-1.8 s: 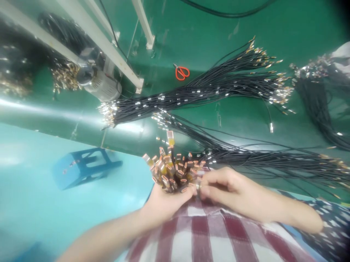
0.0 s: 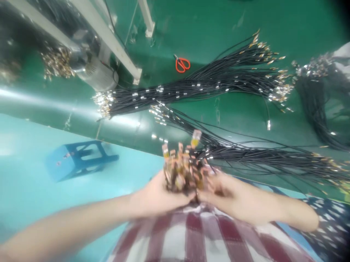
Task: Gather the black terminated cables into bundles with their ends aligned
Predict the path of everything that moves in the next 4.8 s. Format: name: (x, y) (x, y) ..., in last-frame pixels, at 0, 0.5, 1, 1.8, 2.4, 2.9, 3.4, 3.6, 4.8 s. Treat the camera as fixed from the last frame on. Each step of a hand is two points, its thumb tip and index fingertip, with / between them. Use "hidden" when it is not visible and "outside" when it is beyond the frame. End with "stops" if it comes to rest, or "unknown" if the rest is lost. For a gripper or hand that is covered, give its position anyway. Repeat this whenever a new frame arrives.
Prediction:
bundle of black cables with metal connectors: (183, 172) (167, 143) (164, 144) (174, 164) (175, 183) (173, 172) (188, 176) (192, 176) (198, 179)
left hand: (200, 194)/(196, 189) (189, 162)/(187, 167) (187, 162)/(188, 171) (192, 180)/(190, 179) (198, 193)/(197, 196) (195, 183)/(196, 178) (200, 193)/(200, 195) (202, 195)/(203, 197) (195, 193)/(200, 195)

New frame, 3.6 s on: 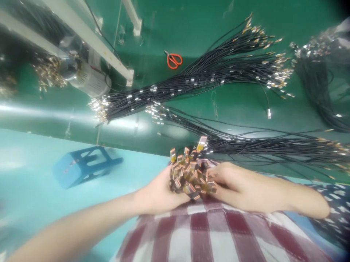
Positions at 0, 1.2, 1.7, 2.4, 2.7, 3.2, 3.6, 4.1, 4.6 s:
bundle of black cables with metal connectors: (190, 175) (197, 177) (198, 178) (196, 183) (161, 139) (157, 137) (174, 150) (183, 190) (187, 179)
left hand: (201, 193)/(203, 195) (195, 191)/(200, 193) (196, 190)/(196, 197) (200, 198)/(205, 196) (187, 158)/(187, 155) (180, 152)/(181, 158) (191, 170)/(184, 183) unknown
right hand: (207, 189)/(215, 204) (211, 194)/(217, 210) (208, 195)/(216, 212) (202, 200)/(207, 214) (191, 162)/(193, 180) (181, 162)/(185, 173) (194, 176)/(192, 181) (202, 197)/(207, 208) (211, 194)/(216, 207)

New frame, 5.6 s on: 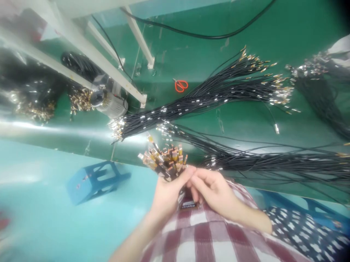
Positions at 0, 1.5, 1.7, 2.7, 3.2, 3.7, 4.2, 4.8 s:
bundle of black cables with metal connectors: (167, 160) (162, 151) (166, 153) (166, 158) (169, 161) (170, 161) (167, 159) (172, 161)
left hand: (194, 168)/(194, 178) (185, 157)/(188, 153) (189, 163)/(189, 162) (189, 166)/(188, 176) (193, 168)/(191, 182) (193, 169)/(191, 183) (190, 165)/(188, 180) (193, 166)/(192, 178)
right hand: (190, 176)/(190, 190) (198, 170)/(198, 185) (198, 170)/(195, 183) (200, 169)/(193, 171) (200, 169)/(199, 171) (201, 168)/(199, 172) (208, 172)/(209, 177) (204, 176)/(204, 185)

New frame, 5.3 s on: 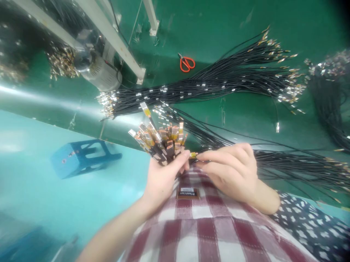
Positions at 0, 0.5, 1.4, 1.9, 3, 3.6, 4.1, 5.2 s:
bundle of black cables with metal connectors: (163, 142) (165, 143) (163, 145) (168, 144) (165, 134) (168, 137) (170, 132) (167, 131)
single black cable with metal connector: (194, 156) (194, 156) (194, 157) (197, 157) (201, 146) (195, 151) (194, 149) (192, 149)
left hand: (188, 152)/(185, 167) (190, 153)/(186, 168) (188, 154)/(186, 170) (193, 152)/(188, 167) (195, 149)/(192, 144) (192, 151)/(190, 152) (192, 150)/(191, 152) (188, 150)/(187, 148)
right hand: (202, 166)/(202, 168) (203, 160)/(204, 171) (202, 169)/(205, 167) (198, 159)/(199, 160) (200, 151)/(202, 155) (195, 157)/(199, 161) (194, 154)/(198, 159) (191, 155)/(196, 158)

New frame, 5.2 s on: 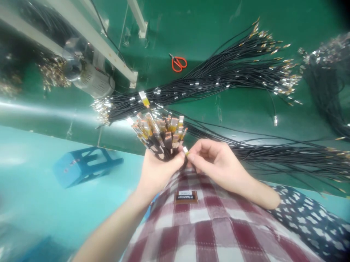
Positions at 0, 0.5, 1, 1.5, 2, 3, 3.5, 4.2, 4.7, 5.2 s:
bundle of black cables with metal connectors: (160, 135) (159, 135) (154, 136) (154, 138) (156, 137) (153, 135) (152, 135) (153, 132) (152, 136) (151, 136)
single black cable with metal connector: (186, 153) (194, 150) (191, 150) (187, 150) (185, 151) (186, 147) (185, 147) (185, 151) (186, 155) (185, 151)
right hand: (185, 159)/(191, 162) (192, 153)/(197, 159) (191, 153)/(194, 158) (186, 155)/(190, 158) (185, 155)/(190, 160) (187, 148)/(191, 155) (182, 149)/(189, 155) (185, 152)/(189, 160) (186, 156)/(190, 164) (181, 158)/(185, 161)

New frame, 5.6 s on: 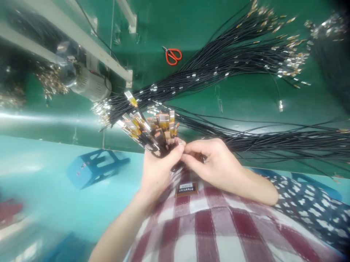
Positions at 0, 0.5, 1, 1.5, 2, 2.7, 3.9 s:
bundle of black cables with metal connectors: (152, 132) (142, 128) (146, 130) (146, 134) (150, 132) (150, 133) (145, 127)
single black cable with metal connector: (183, 147) (181, 140) (182, 147) (181, 149) (181, 142) (182, 143) (194, 122)
left hand: (185, 146)/(181, 145) (170, 135)/(174, 140) (179, 140)/(177, 146) (180, 142)/(178, 148) (182, 144)/(177, 143) (181, 144)/(177, 144) (175, 136)/(174, 137)
right hand: (184, 155)/(191, 169) (183, 150)/(180, 158) (182, 156)/(185, 155) (182, 148)/(182, 158) (182, 150)/(184, 155) (183, 150)/(186, 156) (195, 127)/(191, 120)

